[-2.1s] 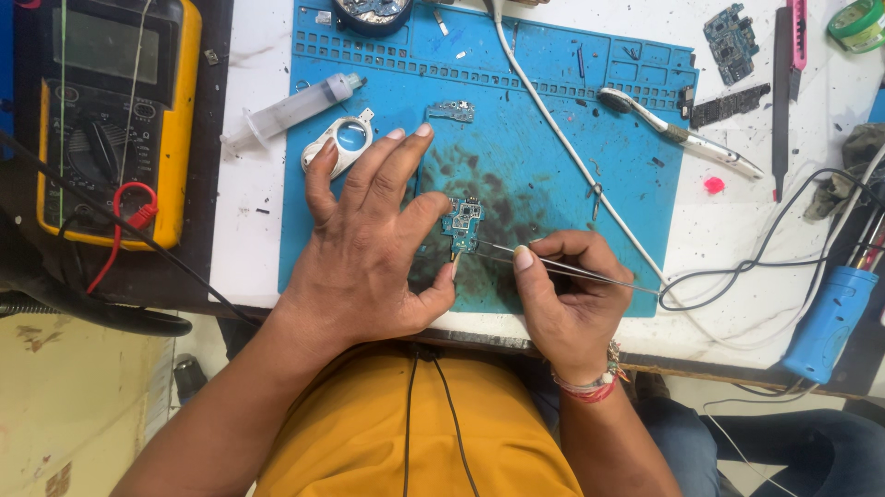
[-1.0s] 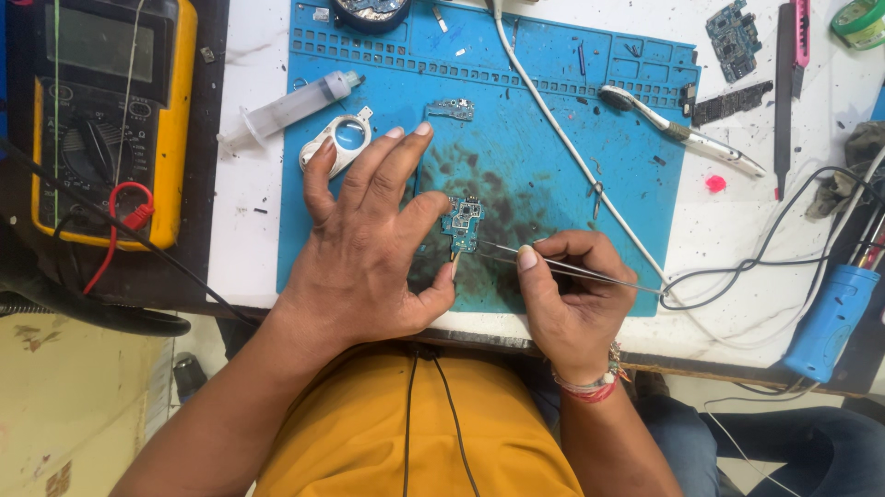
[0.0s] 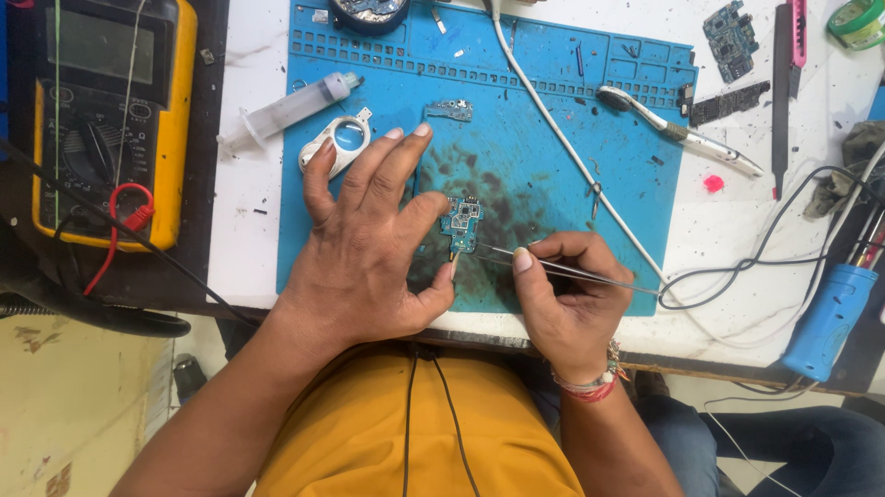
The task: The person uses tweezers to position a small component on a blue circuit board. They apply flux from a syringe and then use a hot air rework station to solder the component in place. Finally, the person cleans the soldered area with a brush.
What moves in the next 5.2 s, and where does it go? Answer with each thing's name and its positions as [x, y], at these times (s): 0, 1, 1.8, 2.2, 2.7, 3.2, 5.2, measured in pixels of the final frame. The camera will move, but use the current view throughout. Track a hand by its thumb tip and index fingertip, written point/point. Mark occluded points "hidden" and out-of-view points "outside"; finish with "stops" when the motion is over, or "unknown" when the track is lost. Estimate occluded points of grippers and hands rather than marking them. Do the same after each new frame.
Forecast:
metal tweezers: [567, 269] [568, 269] [571, 271] [568, 272] [553, 265] [545, 265] [546, 266]
right hand: [527, 251]/[539, 253] [526, 250]/[539, 252] [533, 250]/[546, 249] [526, 252]/[540, 249] [509, 249]/[522, 248] [499, 250]/[512, 249] [499, 249]/[512, 249]

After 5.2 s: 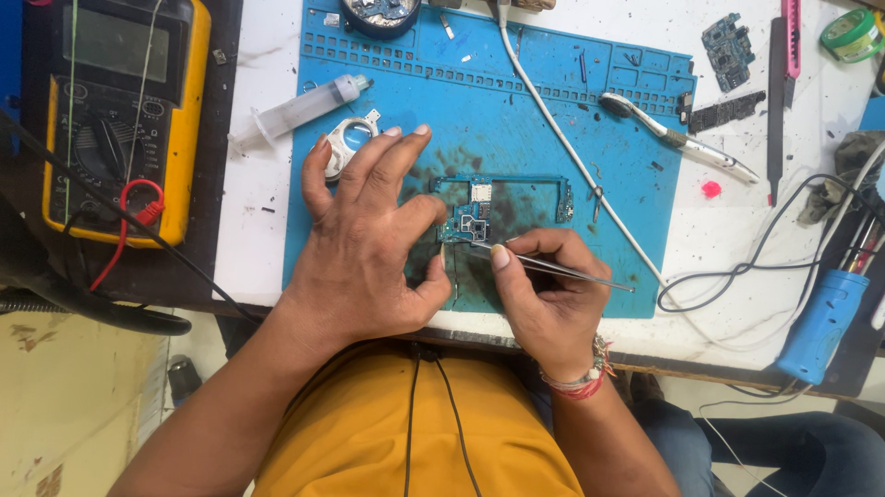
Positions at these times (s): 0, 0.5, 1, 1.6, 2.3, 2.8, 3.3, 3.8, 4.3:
metal tweezers: [548, 265] [545, 265] [545, 265] [545, 265] [552, 268] [553, 277] [571, 269] [563, 275] [565, 274]
left hand: [438, 262]/[432, 228] [438, 261]/[432, 228] [439, 260]/[433, 227] [439, 259]/[432, 225] [439, 251]/[437, 216] [460, 265]/[460, 245] [459, 254]/[447, 245] [466, 280]/[447, 260] [463, 275]/[437, 260]
right hand: [501, 249]/[514, 248] [500, 249]/[513, 248] [500, 249]/[515, 249] [501, 248]/[514, 247] [505, 248]/[518, 247] [503, 260]/[521, 249] [537, 252]/[552, 245] [520, 259]/[536, 246] [523, 257]/[539, 245]

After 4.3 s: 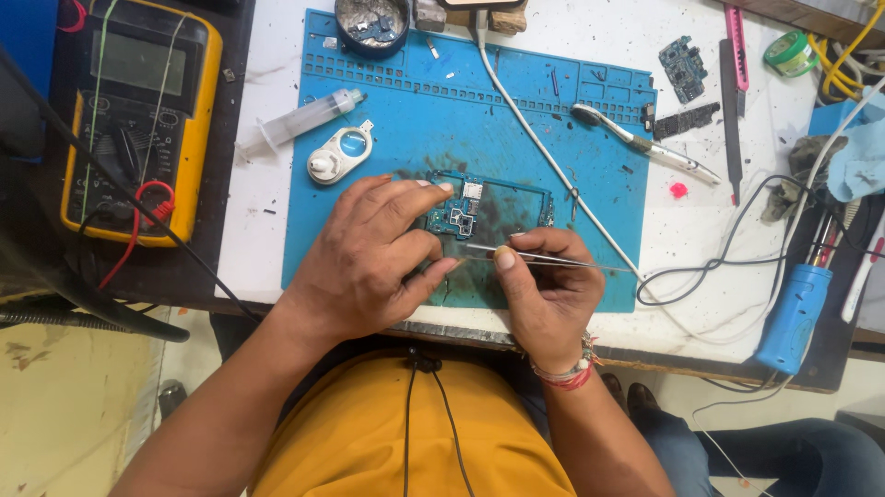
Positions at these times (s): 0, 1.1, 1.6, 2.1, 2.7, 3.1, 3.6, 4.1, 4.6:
metal tweezers: [542, 258] [640, 217] [645, 193] [616, 181] stops
white toothbrush: [646, 145] [646, 145] [646, 145] [739, 105] [518, 245] [508, 244] [492, 245] [491, 218] [508, 219]
left hand: [450, 268]/[427, 254] [414, 245]/[407, 224] [440, 262]/[453, 182] [433, 256]/[437, 175] [429, 258]/[423, 211] [429, 257]/[420, 216] [430, 256]/[424, 210] [446, 257]/[413, 176] [421, 221]/[403, 200]
right hand: [506, 254]/[520, 242] [599, 214]/[635, 181] [630, 209]/[648, 185] [719, 162]/[724, 137] [528, 267]/[518, 244] [520, 269]/[503, 248] [497, 266]/[485, 244] [498, 236]/[511, 198] [513, 245]/[510, 222]

